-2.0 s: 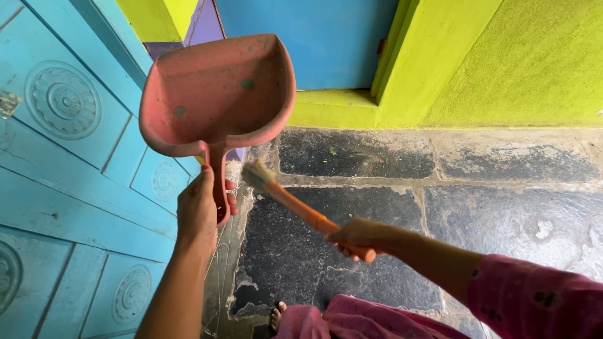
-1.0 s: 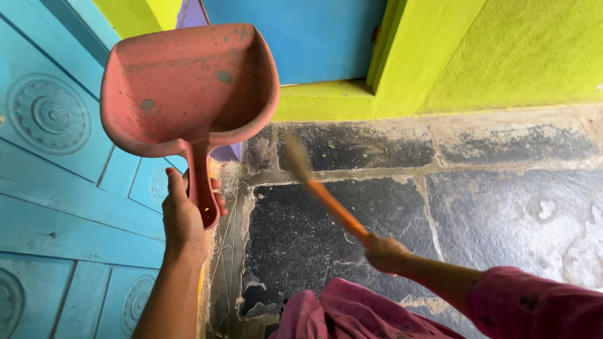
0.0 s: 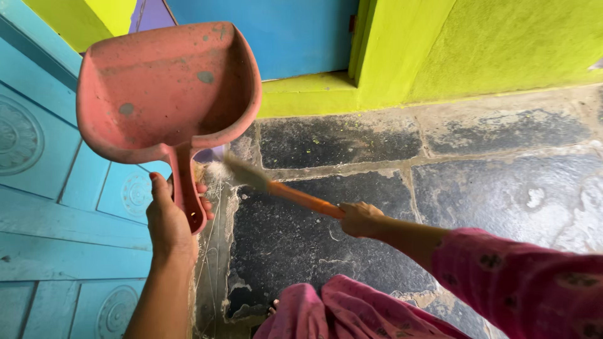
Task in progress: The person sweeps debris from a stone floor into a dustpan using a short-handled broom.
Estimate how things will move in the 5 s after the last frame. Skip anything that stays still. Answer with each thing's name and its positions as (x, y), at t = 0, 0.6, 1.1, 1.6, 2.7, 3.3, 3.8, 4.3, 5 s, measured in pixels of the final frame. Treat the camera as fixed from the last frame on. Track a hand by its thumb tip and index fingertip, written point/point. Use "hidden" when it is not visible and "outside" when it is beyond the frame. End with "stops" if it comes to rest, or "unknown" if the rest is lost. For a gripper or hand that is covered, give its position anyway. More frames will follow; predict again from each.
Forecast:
pink plastic dustpan: (171, 100) (151, 116) (164, 101) (165, 98) (187, 85) (194, 84) (207, 83) (218, 85) (220, 157)
short broom with orange handle: (292, 195) (333, 170) (308, 180) (256, 168) (281, 177) (347, 165) (344, 179) (323, 200) (366, 210)
left hand: (151, 176)/(196, 170) (137, 192)/(181, 198) (147, 175)/(186, 182) (152, 172)/(190, 175) (174, 148)/(207, 155) (179, 148)/(209, 154) (192, 148)/(221, 160) (207, 153)/(235, 161) (221, 231)/(247, 229)
right hand: (347, 219)/(341, 213) (351, 199)/(356, 199) (346, 200)/(354, 203) (291, 189)/(299, 186) (315, 219)/(322, 214) (360, 206)/(369, 204) (377, 206)/(382, 213) (375, 243)/(381, 246) (412, 265)/(420, 255)

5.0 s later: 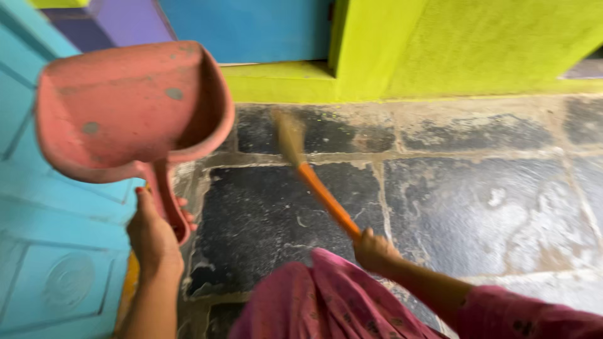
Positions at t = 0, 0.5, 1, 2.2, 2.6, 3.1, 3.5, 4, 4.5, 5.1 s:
pink plastic dustpan: (138, 118) (98, 189) (60, 312) outside outside outside (73, 307) (96, 307) (152, 318) (174, 335)
short broom with orange handle: (319, 188) (374, 205) (307, 313) outside outside (334, 307) (260, 331) (322, 310) outside outside
left hand: (136, 191)/(171, 193) (108, 272)/(152, 266) outside outside outside outside outside outside outside outside
right hand: (359, 241)/(367, 232) (395, 227)/(401, 231) (379, 332)/(381, 321) outside outside outside (323, 337)/outside outside outside outside

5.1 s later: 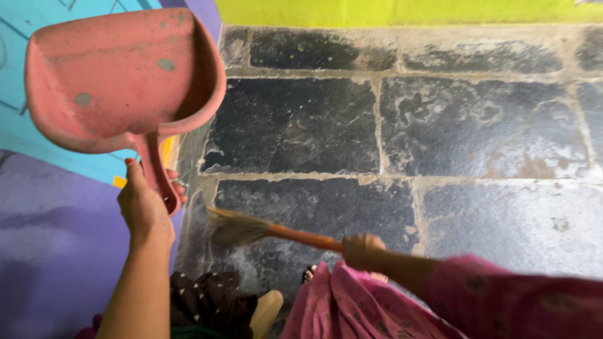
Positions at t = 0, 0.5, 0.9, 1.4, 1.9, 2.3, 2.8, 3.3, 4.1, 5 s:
pink plastic dustpan: (127, 89) (134, 100) (158, 91) (177, 128) (241, 176) (256, 202) (258, 220) (296, 196) (336, 216) (318, 195)
short broom with orange handle: (290, 234) (356, 169) (303, 232) (351, 225) (428, 256) (391, 276) (453, 284) outside outside (425, 255)
left hand: (128, 159)/(166, 165) (132, 170)/(167, 175) (155, 164)/(187, 167) (179, 196)/(204, 196) (249, 270)/(273, 256) (270, 296)/(291, 278) (267, 317)/(289, 299) (300, 283)/(322, 270) (335, 327)/(356, 299) (315, 290)/(338, 273)
right hand: (347, 251)/(352, 248) (363, 205)/(377, 201) (366, 254)/(349, 241) (411, 294)/(417, 281) (504, 300)/(512, 300) (518, 334)/(527, 332) outside outside outside (509, 264)/(503, 263)

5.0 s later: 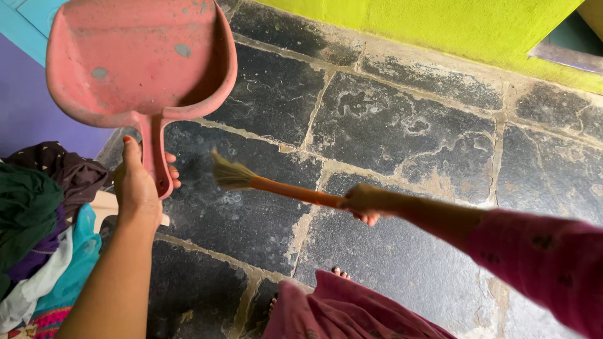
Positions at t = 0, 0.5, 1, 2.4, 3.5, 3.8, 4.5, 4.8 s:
pink plastic dustpan: (143, 69) (158, 77) (141, 96) (153, 91) (182, 56) (180, 43) (156, 6) outside
short broom with orange handle: (281, 189) (246, 209) (270, 222) (270, 280) (316, 192) (353, 145) (279, 92) (254, 77)
left hand: (125, 140)/(163, 148) (140, 140)/(172, 148) (128, 156)/(161, 162) (141, 151)/(172, 158) (166, 121)/(197, 132) (163, 102)/(192, 112) (149, 59)/(176, 73) (127, 38)/(157, 53)
right hand: (341, 206)/(344, 210) (310, 222)/(312, 223) (321, 241)/(329, 238) (352, 300)/(358, 288) (369, 213)/(370, 209) (377, 186)/(385, 182) (320, 118)/(331, 121) (296, 99)/(308, 102)

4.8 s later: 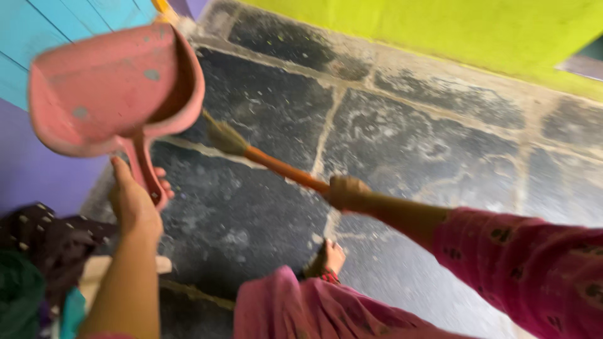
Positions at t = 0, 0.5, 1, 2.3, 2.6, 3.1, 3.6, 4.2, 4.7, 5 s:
pink plastic dustpan: (119, 99) (154, 48) (157, 41) (119, 49) (115, 36) (69, 22) outside outside outside outside
short broom with orange handle: (270, 163) (323, 148) (256, 163) (360, 141) (265, 149) (298, 144) (195, 117) (240, 82) (254, 80) (226, 68)
left hand: (114, 164)/(153, 168) (139, 106)/(173, 116) (145, 94)/(177, 105) (112, 105)/(148, 113) (108, 94)/(144, 104) (60, 81)/(99, 93) (23, 28)/(64, 45) (34, 19)/(71, 34) outside/(74, 8) outside
right hand: (321, 190)/(335, 189) (355, 172)/(362, 176) (308, 187)/(314, 183) (382, 181)/(386, 179) (326, 199)/(333, 193) (316, 176)/(323, 181) (237, 142)/(245, 141) (253, 122)/(262, 120) (258, 105)/(268, 109) (228, 112)/(239, 112)

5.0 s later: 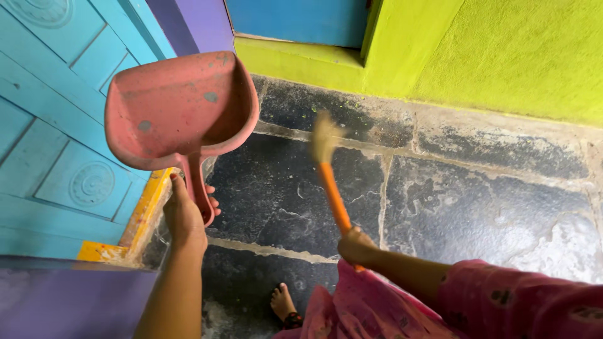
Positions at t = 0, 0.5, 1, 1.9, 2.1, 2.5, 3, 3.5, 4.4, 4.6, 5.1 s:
pink plastic dustpan: (183, 117) (177, 111) (173, 109) (218, 95) (235, 90) (227, 88) (192, 85) (163, 89) (200, 74) (210, 66) (254, 54)
short broom with orange handle: (332, 189) (343, 211) (291, 177) (349, 168) (308, 183) (368, 193) (303, 166) (311, 173) (368, 129) (396, 139) (329, 175)
left hand: (172, 174)/(203, 179) (163, 170)/(196, 176) (159, 168)/(191, 174) (197, 150)/(225, 160) (213, 145)/(240, 157) (206, 143)/(232, 150) (176, 145)/(207, 151) (145, 148)/(180, 156) (184, 128)/(212, 138) (192, 123)/(220, 133) (231, 107)/(255, 122)
right hand: (343, 243)/(351, 237) (368, 247)/(374, 253) (323, 231)/(329, 234) (363, 215)/(369, 219) (347, 219)/(351, 220) (391, 219)/(392, 226) (330, 217)/(335, 217) (325, 203)/(331, 206) (375, 149)/(380, 155) (386, 164)/(393, 169) (372, 214)/(373, 215)

